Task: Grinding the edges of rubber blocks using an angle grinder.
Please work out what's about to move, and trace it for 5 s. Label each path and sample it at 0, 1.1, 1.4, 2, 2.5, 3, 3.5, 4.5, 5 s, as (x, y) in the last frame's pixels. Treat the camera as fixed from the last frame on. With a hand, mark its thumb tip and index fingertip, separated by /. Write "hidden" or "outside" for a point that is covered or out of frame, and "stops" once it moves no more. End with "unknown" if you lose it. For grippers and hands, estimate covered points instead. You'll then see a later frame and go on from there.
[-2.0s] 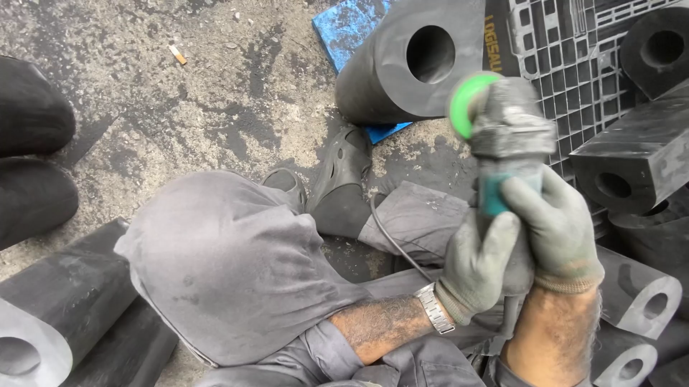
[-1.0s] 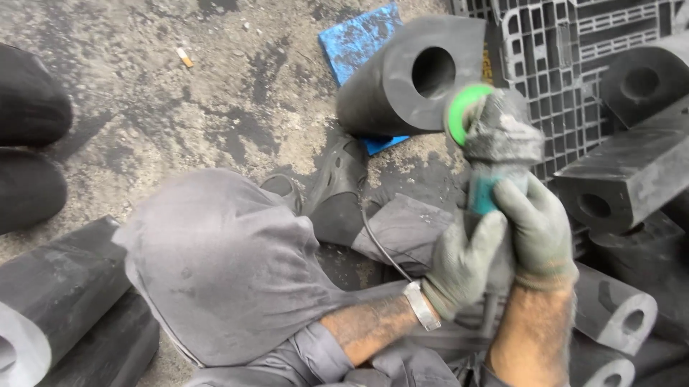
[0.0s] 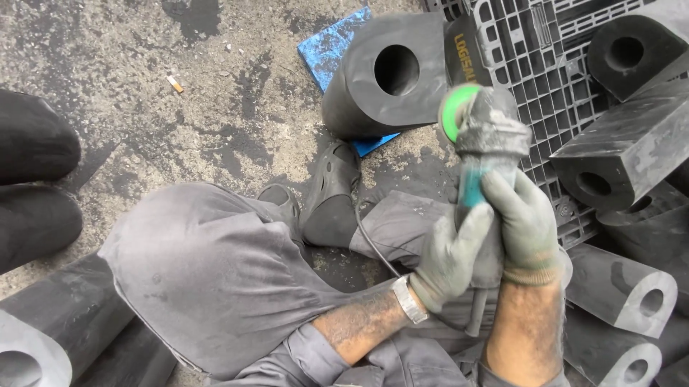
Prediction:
angle grinder with green disc: (487, 174) (474, 172) (470, 165) (519, 170) (518, 194) (496, 187) (471, 174) (455, 165) (436, 154)
black D-shaped rubber block: (383, 77) (383, 77) (383, 77) (383, 77) (387, 56) (417, 63) (408, 71) stops
left hand: (484, 208)/(490, 220) (470, 202)/(477, 215) (465, 197)/(476, 199) (487, 185)/(463, 177) (407, 116)/(400, 55) (407, 89)/(428, 49) (466, 210)/(457, 205) (450, 206)/(450, 195) (438, 199)/(445, 186)
right hand: (492, 172)/(471, 171) (481, 168)/(462, 163) (476, 163)/(458, 163) (546, 160)/(510, 153) (526, 195)/(503, 180) (503, 187)/(479, 176) (473, 173)/(458, 165) (451, 169)/(444, 160) (434, 161)/(429, 145)

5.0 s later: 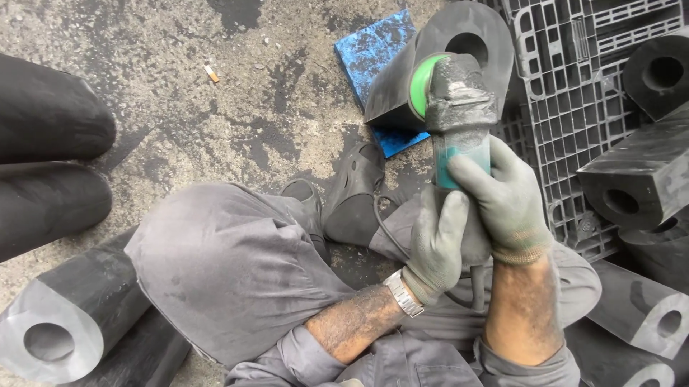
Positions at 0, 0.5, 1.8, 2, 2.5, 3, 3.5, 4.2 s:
angle grinder with green disc: (461, 153) (472, 141) (497, 156) (482, 150) (564, 205) (555, 210) (557, 211) (550, 213)
black D-shaped rubber block: (436, 65) (436, 65) (436, 65) (436, 65) (436, 65) (434, 39) (389, 41) (444, 57)
left hand: (461, 197)/(468, 186) (465, 184)/(468, 174) (489, 197)/(481, 194) (478, 191)/(475, 186) (508, 166)/(476, 138) (477, 81)/(456, 14) outside (407, 81)/(490, 43)
right hand: (459, 159)/(454, 144) (470, 143)/(465, 134) (500, 155)/(487, 149) (484, 152)/(469, 142) (571, 208)/(545, 191) (563, 214)/(535, 200) (563, 215)/(537, 200) (554, 216)/(536, 201)

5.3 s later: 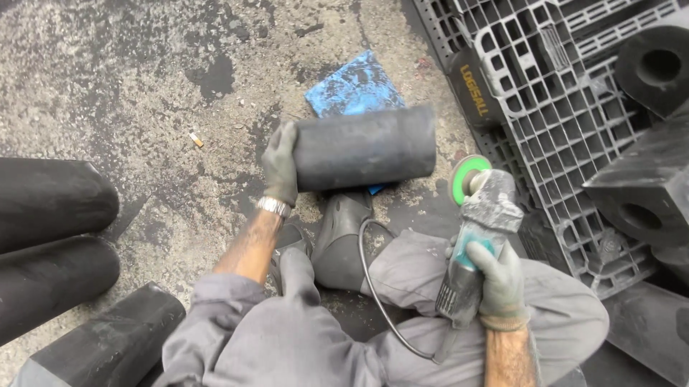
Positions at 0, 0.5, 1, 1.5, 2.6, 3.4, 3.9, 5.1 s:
angle grinder with green disc: (479, 236) (345, 197) (284, 153) (325, 160) (358, 153) (431, 159) (398, 190) (223, 201)
black D-shaped rubber block: (364, 147) (361, 135) (367, 141) (355, 133) (349, 136) (345, 137) stops
left hand: (290, 127)/(285, 122) (311, 164)/(277, 121) (291, 163)/(301, 158) (304, 165)/(271, 125) (304, 160)/(274, 124) (308, 160)/(280, 127) (331, 231)/(324, 214) (224, 220)/(249, 211)
right hand: (475, 244)/(467, 227) (311, 202)/(324, 184) (240, 153)/(271, 146) (289, 151)/(307, 150) (334, 141)/(346, 140) (415, 141)/(416, 149) (378, 181)/(378, 177) (211, 207)/(219, 193)

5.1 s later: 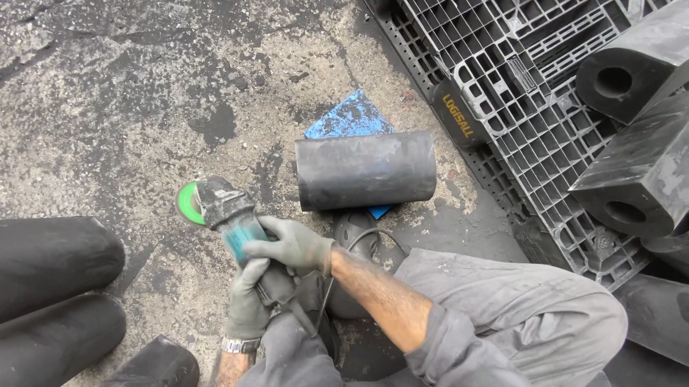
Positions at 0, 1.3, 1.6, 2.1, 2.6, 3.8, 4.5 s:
angle grinder with green disc: (243, 236) (217, 229) stops
black D-shaped rubber block: (366, 170) (369, 176) (346, 193) (325, 213) outside hidden hidden
left hand: (261, 258)/(280, 247) (327, 187)/(315, 179) (287, 187)/(285, 196) (259, 232)/(261, 235) outside (267, 288)/(272, 271) outside
right hand: (250, 248)/(251, 231) (417, 183)/(419, 180) (397, 197)/(401, 196) (375, 203)/(385, 193) (596, 1)/(588, 6) (421, 252)/(426, 234) (385, 226)/(382, 208)

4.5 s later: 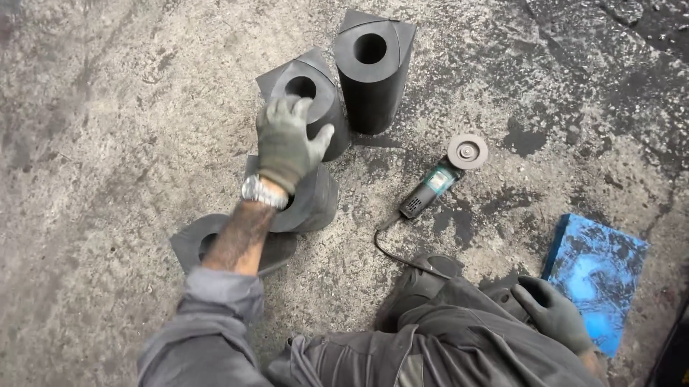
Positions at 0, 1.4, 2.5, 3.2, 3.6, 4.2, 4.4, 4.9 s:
angle grinder with green disc: (439, 180) (439, 180) (439, 180) (439, 180) (405, 157) (494, 124) outside outside
black D-shaped rubber block: (372, 70) (421, 119) (577, 199) (563, 193) stops
worn blue board: (594, 279) (559, 220) (541, 216) (510, 197) stops
left hand: (332, 124)/(310, 99) (425, 115)/(402, 86) (528, 257)/(542, 213) (476, 147)/(463, 131) (399, 188)/(381, 155) (473, 172)/(449, 128) (635, 222)/(643, 132) (688, 337)/outside
right hand: (518, 289)/(521, 279) (519, 264)/(574, 277) (515, 258)/(525, 259) (522, 266)/(527, 271) (532, 274)/(527, 278) (625, 279)/(629, 268) outside outside

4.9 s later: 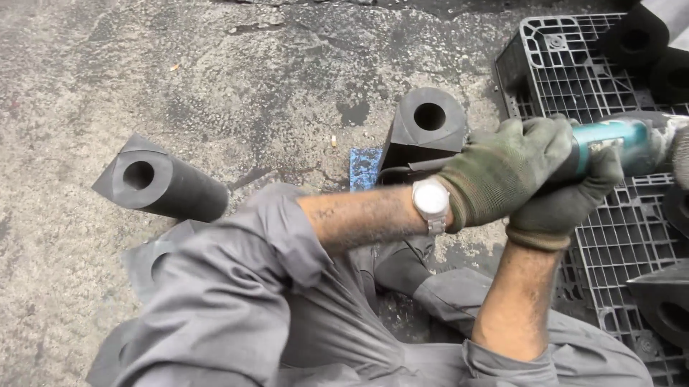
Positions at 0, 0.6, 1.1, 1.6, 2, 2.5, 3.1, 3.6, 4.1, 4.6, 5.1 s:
angle grinder with green disc: (603, 148) (512, 179) (523, 177) (538, 188) (544, 185) (488, 174) (447, 166) (459, 164) (463, 164) (461, 165) (439, 153)
left hand: (541, 177)/(561, 124) (503, 261)/(481, 203) (505, 277)/(493, 212) (519, 285)/(515, 222) (519, 272)/(514, 222) (495, 217)/(497, 219) (459, 209)/(472, 202) (469, 209)/(485, 208) (473, 211)/(487, 213) (470, 210)/(484, 211) (452, 197)/(467, 194)
right hand: (614, 155)/(568, 145) (544, 186)/(513, 175) (546, 183)/(525, 176) (561, 195)/(536, 191) (565, 191)/(541, 187) (493, 179)/(489, 170) (457, 174)/(453, 173) (462, 173)/(459, 172) (465, 171)/(463, 173) (466, 172)/(463, 175) (446, 163)/(446, 164)

